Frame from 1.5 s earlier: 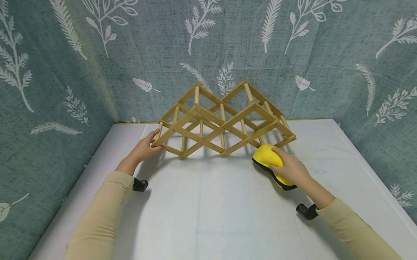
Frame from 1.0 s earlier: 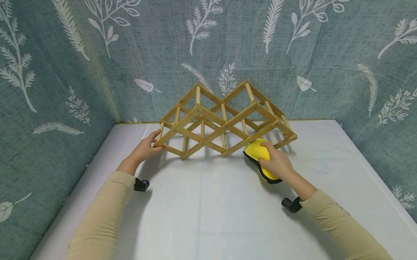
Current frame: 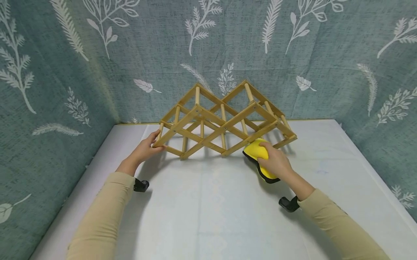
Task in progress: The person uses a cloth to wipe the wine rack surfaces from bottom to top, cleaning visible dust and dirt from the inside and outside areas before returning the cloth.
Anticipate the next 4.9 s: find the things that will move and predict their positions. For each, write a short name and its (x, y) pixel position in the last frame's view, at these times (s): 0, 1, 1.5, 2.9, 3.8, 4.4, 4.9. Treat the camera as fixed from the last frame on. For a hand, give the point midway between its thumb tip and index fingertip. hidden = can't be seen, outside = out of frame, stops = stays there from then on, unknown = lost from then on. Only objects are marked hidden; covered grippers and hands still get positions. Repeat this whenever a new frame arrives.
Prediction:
yellow cloth with black trim: (260, 160) (250, 154) (235, 146) (235, 145) (248, 153) (233, 142) (227, 137)
right hand: (254, 150) (243, 145) (227, 137) (226, 138) (238, 144) (228, 138) (218, 129)

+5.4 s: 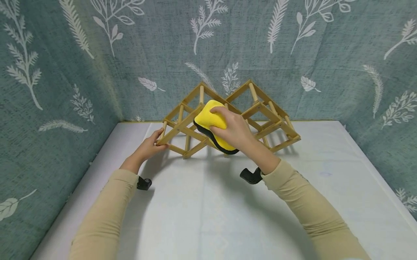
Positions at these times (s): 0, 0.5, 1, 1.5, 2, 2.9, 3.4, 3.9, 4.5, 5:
yellow cloth with black trim: (216, 126) (235, 139) (221, 133) (213, 131) (221, 135) (237, 153) (240, 164) (222, 160) (215, 161) (235, 171)
right hand: (205, 120) (224, 131) (210, 125) (207, 128) (214, 131) (230, 150) (230, 159) (212, 153) (208, 157) (225, 166)

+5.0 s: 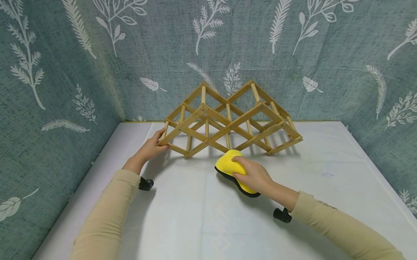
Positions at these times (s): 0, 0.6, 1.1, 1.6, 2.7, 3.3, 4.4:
yellow cloth with black trim: (237, 171) (226, 163) (217, 159) (235, 169) (215, 160) (204, 154) (211, 155)
right hand: (226, 166) (216, 154) (209, 152) (226, 165) (205, 153) (195, 144) (203, 149)

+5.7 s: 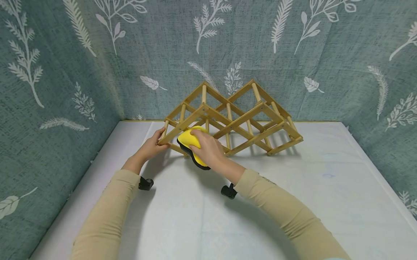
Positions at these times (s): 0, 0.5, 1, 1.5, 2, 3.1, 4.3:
yellow cloth with black trim: (194, 147) (192, 145) (206, 154) (193, 145) (190, 160) (189, 160) (194, 139)
right hand: (185, 139) (185, 141) (196, 147) (183, 141) (180, 158) (179, 155) (195, 127)

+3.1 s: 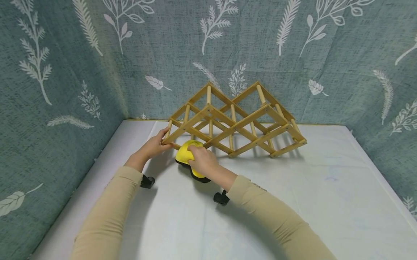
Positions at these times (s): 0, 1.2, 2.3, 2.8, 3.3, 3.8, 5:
wooden lattice wine rack: (234, 124) (234, 124) (234, 124) (234, 124) (234, 124) (234, 123) (229, 155)
yellow cloth with black trim: (192, 160) (198, 140) (318, 142) (353, 170) (353, 183) stops
left hand: (167, 135) (167, 135) (167, 135) (166, 137) (172, 126) (203, 105) (191, 106)
right hand: (183, 155) (200, 128) (318, 130) (349, 159) (345, 175) stops

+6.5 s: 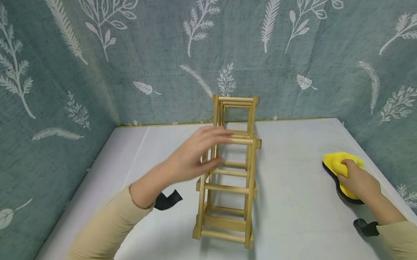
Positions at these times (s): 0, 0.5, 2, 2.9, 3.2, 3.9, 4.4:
wooden lattice wine rack: (230, 166) (227, 161) (233, 128) (238, 124) stops
yellow cloth with black trim: (344, 176) (343, 176) (343, 176) (343, 176) (339, 173) (290, 168) (306, 159)
left hand: (225, 156) (236, 187) (182, 138) (172, 140) (172, 144) unknown
right hand: (335, 170) (335, 170) (334, 170) (333, 169) (329, 164) (280, 161) (299, 150)

